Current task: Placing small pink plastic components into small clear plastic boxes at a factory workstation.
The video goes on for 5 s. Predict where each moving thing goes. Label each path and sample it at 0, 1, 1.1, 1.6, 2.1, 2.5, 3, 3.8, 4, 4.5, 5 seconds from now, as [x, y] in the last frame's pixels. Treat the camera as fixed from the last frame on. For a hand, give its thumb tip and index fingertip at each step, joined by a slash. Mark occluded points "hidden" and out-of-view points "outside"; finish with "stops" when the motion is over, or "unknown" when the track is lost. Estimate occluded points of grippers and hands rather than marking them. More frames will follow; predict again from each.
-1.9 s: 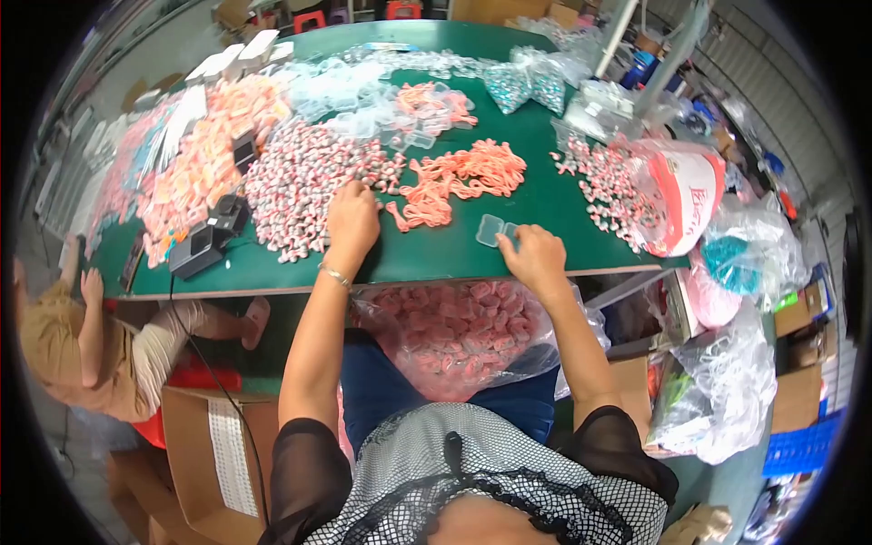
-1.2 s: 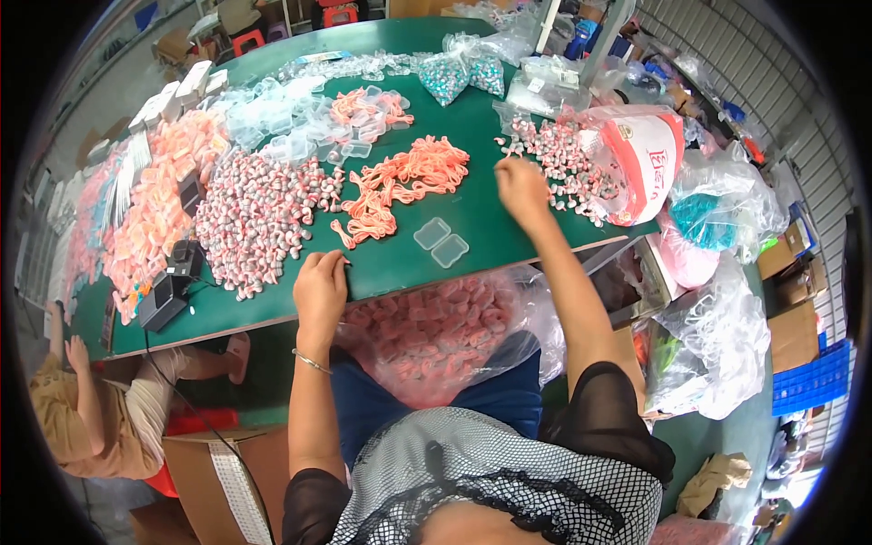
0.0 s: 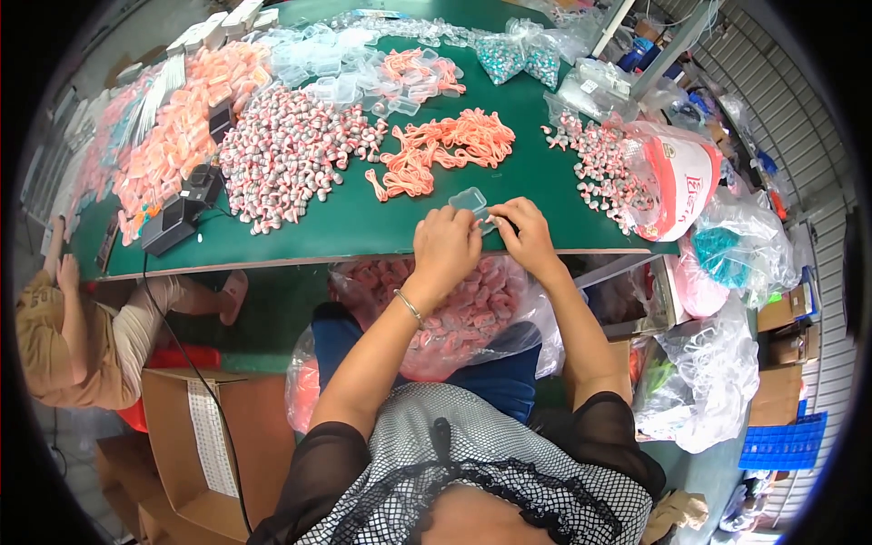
small clear plastic box: [473, 210] [466, 217] [465, 217] [466, 215] [470, 217] [471, 226] [470, 226] [476, 234] [476, 238] [473, 290] hidden
coiled pink cord: hidden [475, 198] [466, 210] [465, 222] [468, 222] hidden hidden hidden hidden hidden hidden
left hand: [478, 230]/[468, 223] [464, 245]/[458, 214] [464, 245]/[457, 214] [466, 246]/[460, 215] [466, 245]/[458, 210] [465, 243]/[454, 211] [457, 229]/[452, 228] [466, 242]/[467, 219] [469, 250]/[467, 230] [471, 301]/[468, 284] [467, 308]/[471, 298]
right hand: [495, 221]/[493, 212] [487, 204]/[488, 196] [482, 212]/[481, 204] [485, 226]/[480, 217] [479, 204]/[474, 189] [487, 228]/[489, 219] [484, 232]/[486, 225] [480, 241]/[478, 221] [479, 244]/[475, 225] [473, 187]/[470, 177] [439, 104]/[434, 91]

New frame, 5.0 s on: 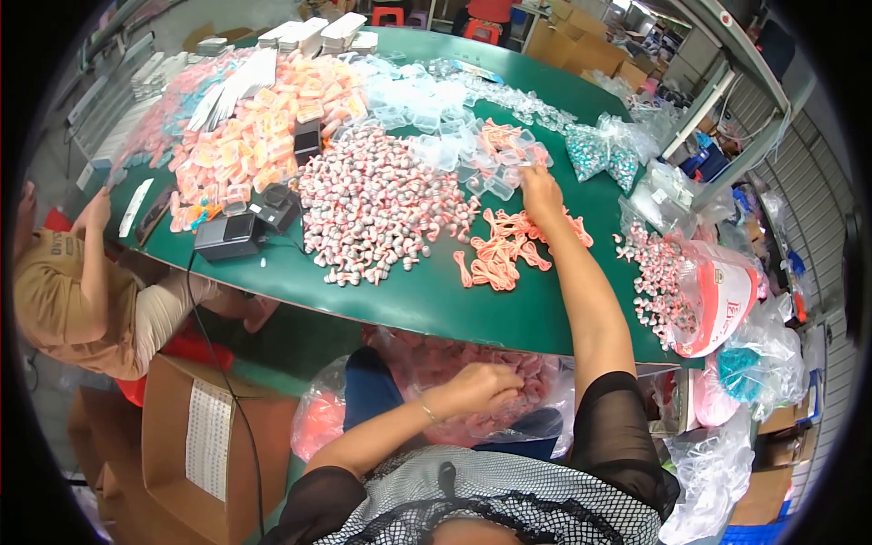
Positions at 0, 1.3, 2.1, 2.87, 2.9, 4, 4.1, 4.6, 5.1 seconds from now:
small clear plastic box: hidden [551, 302] [541, 306] [541, 303] [540, 303] [537, 307] [536, 307] [537, 307] [536, 317]
small pink and grey plastic component: hidden [496, 309] [499, 312] [537, 317] [536, 318] hidden hidden hidden hidden
left hand: [513, 395]/[518, 386] [491, 314]/[494, 306] [494, 308]/[495, 303] [533, 322]/[531, 309] [532, 324]/[530, 309] [526, 333]/[526, 306] [526, 332]/[524, 304] [526, 333]/[526, 305] [523, 325]/[518, 306]
right hand: [523, 186]/[520, 171] [558, 318]/[565, 314] [638, 295]/[637, 290] [547, 316]/[546, 310] [547, 317]/[546, 309] [550, 314]/[550, 307] [549, 318]/[547, 311] [546, 300]/[547, 285] [545, 326]/[552, 319]

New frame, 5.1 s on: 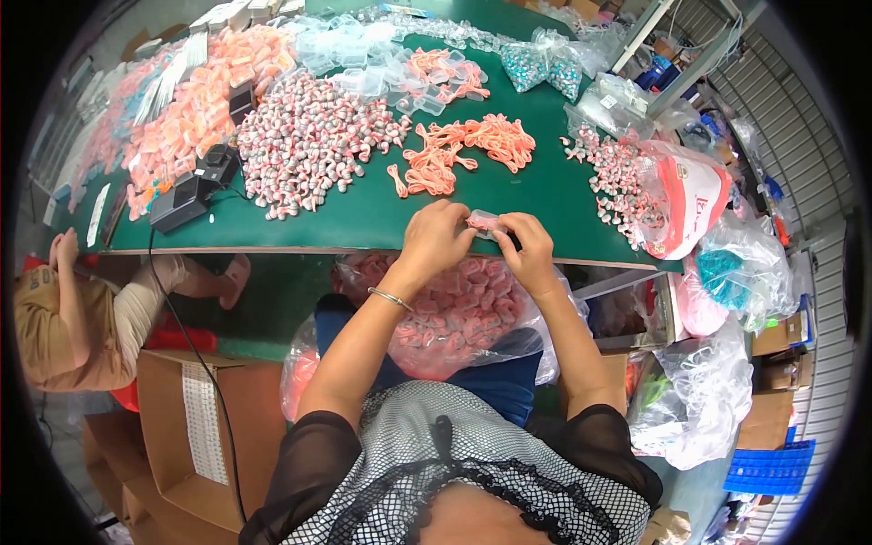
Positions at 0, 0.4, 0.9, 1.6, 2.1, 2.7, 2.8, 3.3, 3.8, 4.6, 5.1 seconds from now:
small clear plastic box: [485, 223] [484, 223] [482, 225] [488, 238] [473, 286] hidden hidden hidden hidden hidden hidden
small clear plastic box: hidden hidden hidden hidden hidden [463, 128] [479, 166] [483, 207] [483, 207] [488, 200] [490, 208]
left hand: [473, 234]/[465, 215] [473, 224]/[466, 223] [473, 234]/[466, 229] [478, 245]/[476, 233] [467, 297]/[461, 287] [452, 293]/[458, 284] [414, 230]/[417, 221] [373, 143]/[370, 144] [379, 148]/[375, 146] [481, 213]/[474, 210] [481, 230]/[479, 203]
right hand: [496, 232]/[502, 223] [495, 235]/[499, 225] [494, 237]/[498, 227] [494, 245]/[497, 227] [466, 155]/[468, 147] [471, 147]/[476, 146] [489, 182]/[493, 179] [525, 224]/[527, 216] [564, 156]/[566, 151] [498, 213]/[496, 210] [508, 209]/[499, 200]

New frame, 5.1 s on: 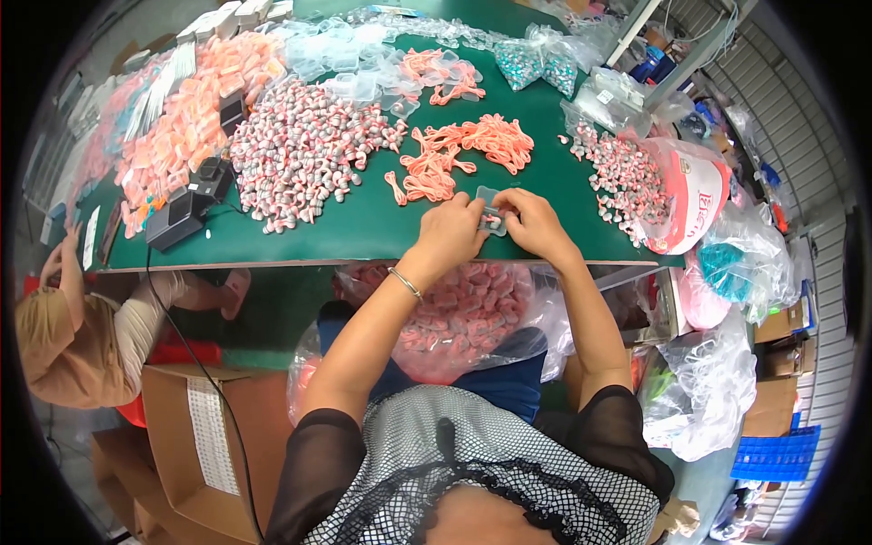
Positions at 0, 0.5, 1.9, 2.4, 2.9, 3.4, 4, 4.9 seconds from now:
small clear plastic box: [490, 211] [488, 220] [484, 219] [484, 220] [483, 220] [485, 229] stops
coiled pink cord: hidden [464, 165] [480, 223] [480, 225] [483, 226] hidden hidden hidden
left hand: [482, 234]/[479, 207] [483, 244]/[477, 214] [481, 247]/[474, 217] [480, 247]/[473, 219] [480, 249]/[473, 221] [479, 246]/[469, 209] [472, 232]/[465, 234] [469, 237]/[462, 234]
right hand: [508, 212]/[499, 203] [470, 170]/[471, 163] [499, 229]/[494, 221] [503, 243]/[498, 225] [500, 211]/[498, 194] [499, 231]/[501, 221] [500, 240]/[497, 224] [499, 245]/[494, 228]

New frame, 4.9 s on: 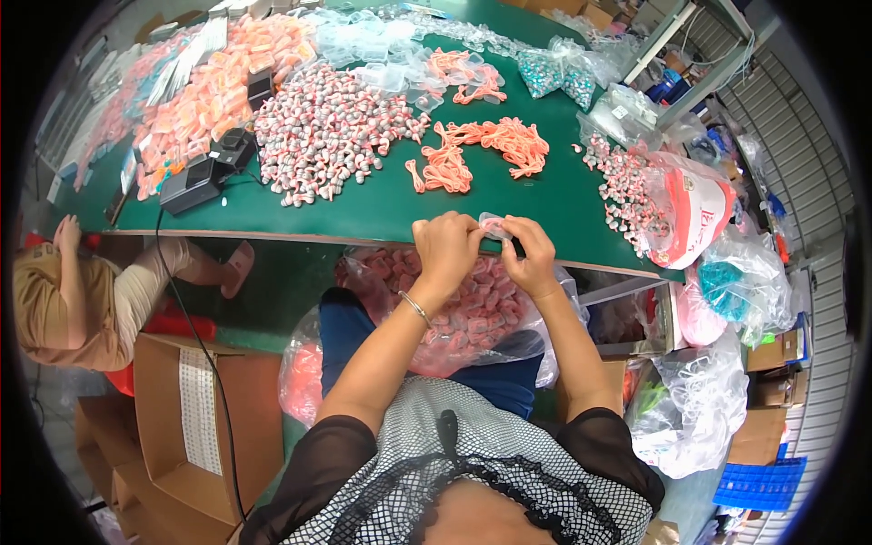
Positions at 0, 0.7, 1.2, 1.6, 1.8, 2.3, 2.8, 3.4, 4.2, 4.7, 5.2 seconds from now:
small clear plastic box: hidden hidden hidden [437, 105] [471, 128] [505, 207] stops
left hand: [480, 231]/[474, 227] [485, 246]/[483, 234] [459, 315]/[460, 311] [465, 311]/[468, 303] [472, 276]/[473, 268] [457, 233]/[459, 227] [486, 230]/[485, 207] [499, 224]/[497, 209] [496, 218]/[493, 213] [501, 223]/[495, 217] [501, 235]/[497, 213]
right hand: [508, 241]/[505, 223] [496, 247]/[498, 234] [451, 118]/[443, 111] [455, 116]/[453, 115] [491, 145]/[492, 142] [518, 229]/[517, 225] [507, 223]/[510, 213] [511, 223]/[517, 217] [603, 196]/[607, 197] [519, 225]/[513, 219] [520, 224]/[517, 216]

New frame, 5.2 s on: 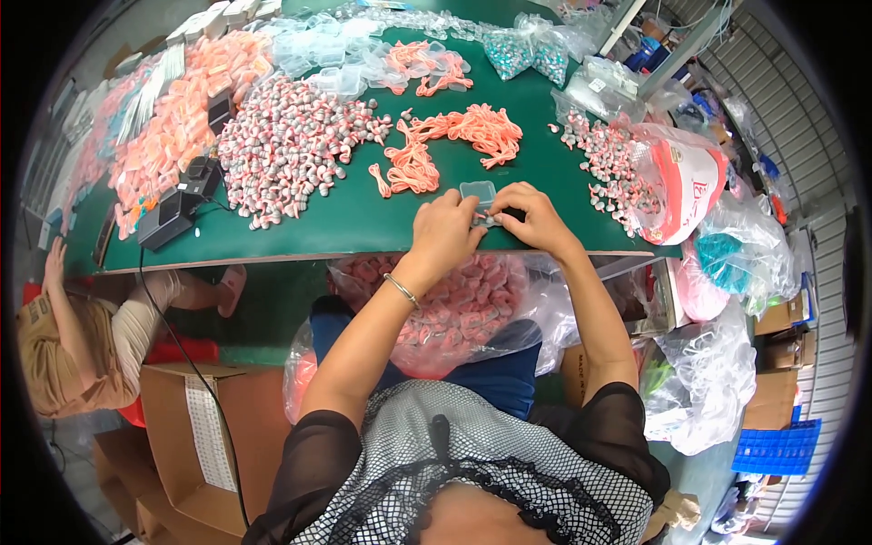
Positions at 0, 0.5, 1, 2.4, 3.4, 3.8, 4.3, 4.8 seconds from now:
small clear plastic box: [478, 202] [476, 207] [474, 208] [481, 209] [478, 218] [475, 219] [477, 220] [481, 232]
coiled pink cord: [492, 161] [495, 164] [470, 212] [479, 215] [474, 218] hidden hidden hidden
left hand: [481, 231]/[474, 208] [475, 238]/[468, 208] [474, 237]/[466, 200] [475, 236]/[466, 197] [475, 234]/[463, 197] [464, 221]/[459, 218] [462, 248]/[461, 227] [469, 239]/[468, 220]
right hand: [500, 217]/[495, 209] [506, 165]/[504, 159] [484, 214]/[484, 205] [501, 217]/[489, 186] [498, 217]/[496, 204] [492, 226]/[491, 217] [489, 234]/[489, 221] [485, 242]/[488, 223]

